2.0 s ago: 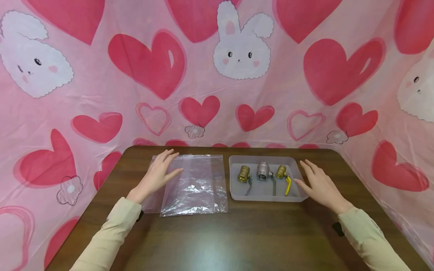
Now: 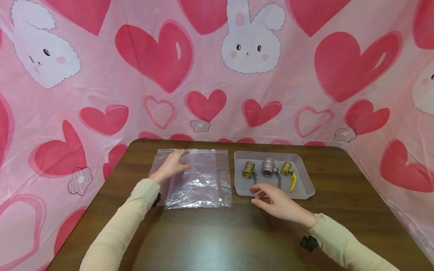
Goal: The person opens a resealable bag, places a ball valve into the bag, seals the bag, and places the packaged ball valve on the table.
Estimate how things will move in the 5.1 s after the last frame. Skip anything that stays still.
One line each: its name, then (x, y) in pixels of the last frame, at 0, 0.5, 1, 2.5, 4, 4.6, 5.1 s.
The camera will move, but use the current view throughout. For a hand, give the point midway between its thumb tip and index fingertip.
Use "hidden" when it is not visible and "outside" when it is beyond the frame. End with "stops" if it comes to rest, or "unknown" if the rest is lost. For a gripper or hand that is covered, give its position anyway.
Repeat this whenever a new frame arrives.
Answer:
clear resealable plastic bag: (207, 177) (207, 177) (207, 177) (206, 178) (206, 184) stops
right hand: (252, 198) (244, 207) (237, 208) (231, 206) (231, 212) stops

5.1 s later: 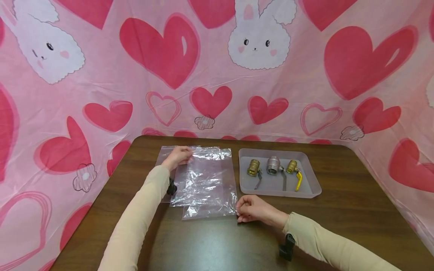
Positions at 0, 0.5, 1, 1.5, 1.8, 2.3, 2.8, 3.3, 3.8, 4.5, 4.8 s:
clear resealable plastic bag: (210, 181) (212, 181) (214, 184) (219, 187) (222, 191) (227, 201) (232, 209) (235, 213) (239, 216) (242, 219) (244, 221)
left hand: (192, 154) (193, 151) (193, 151) (195, 154) (196, 155) (201, 162) (209, 169) (212, 169) (216, 174) (219, 182) (221, 188)
right hand: (237, 212) (238, 217) (242, 223) (247, 228) (251, 230) (255, 227) (260, 217) (262, 211) (267, 199) (271, 190) (271, 191)

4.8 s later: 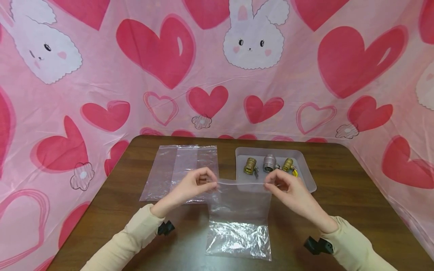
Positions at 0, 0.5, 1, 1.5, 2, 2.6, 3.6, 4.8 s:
clear resealable plastic bag: (239, 218) (240, 219) (239, 220) (239, 222) (238, 223) (238, 225) (237, 228) (233, 226)
left hand: (217, 186) (223, 190) (225, 191) (227, 195) (229, 200) (233, 204) (232, 202) (235, 204)
right hand: (266, 187) (264, 191) (264, 194) (261, 200) (264, 202) (264, 203) (258, 214) (258, 209)

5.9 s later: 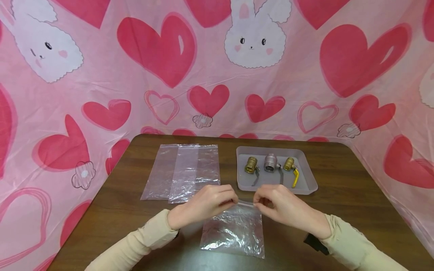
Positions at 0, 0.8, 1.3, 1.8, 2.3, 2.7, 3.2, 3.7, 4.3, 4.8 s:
left hand: (237, 206) (239, 211) (240, 209) (241, 212) (240, 211) (242, 211) (243, 214) (240, 209) (236, 212) (234, 211)
right hand: (256, 208) (253, 211) (250, 213) (251, 210) (251, 212) (252, 215) (251, 220) (255, 215) (255, 214) (259, 214)

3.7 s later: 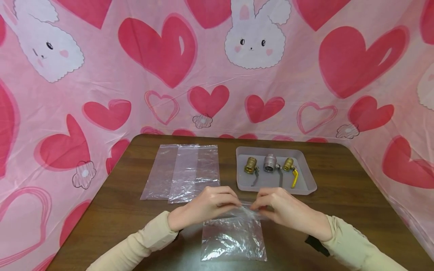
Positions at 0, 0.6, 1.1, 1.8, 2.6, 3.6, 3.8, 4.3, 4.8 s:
left hand: (239, 209) (236, 211) (234, 210) (235, 212) (234, 213) (228, 209) (224, 209) (227, 209) (227, 212)
right hand: (255, 214) (255, 213) (259, 214) (259, 214) (259, 213) (264, 213) (263, 215) (263, 216) (262, 220)

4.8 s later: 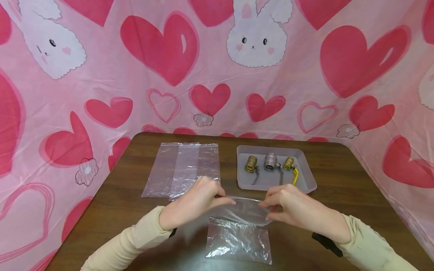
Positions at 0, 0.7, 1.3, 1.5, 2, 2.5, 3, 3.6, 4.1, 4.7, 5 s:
left hand: (228, 209) (228, 208) (232, 206) stops
right hand: (263, 217) (264, 215) (267, 210) (266, 209) (268, 193) (280, 178) (292, 169) (295, 165) (296, 165) (297, 168) (296, 170)

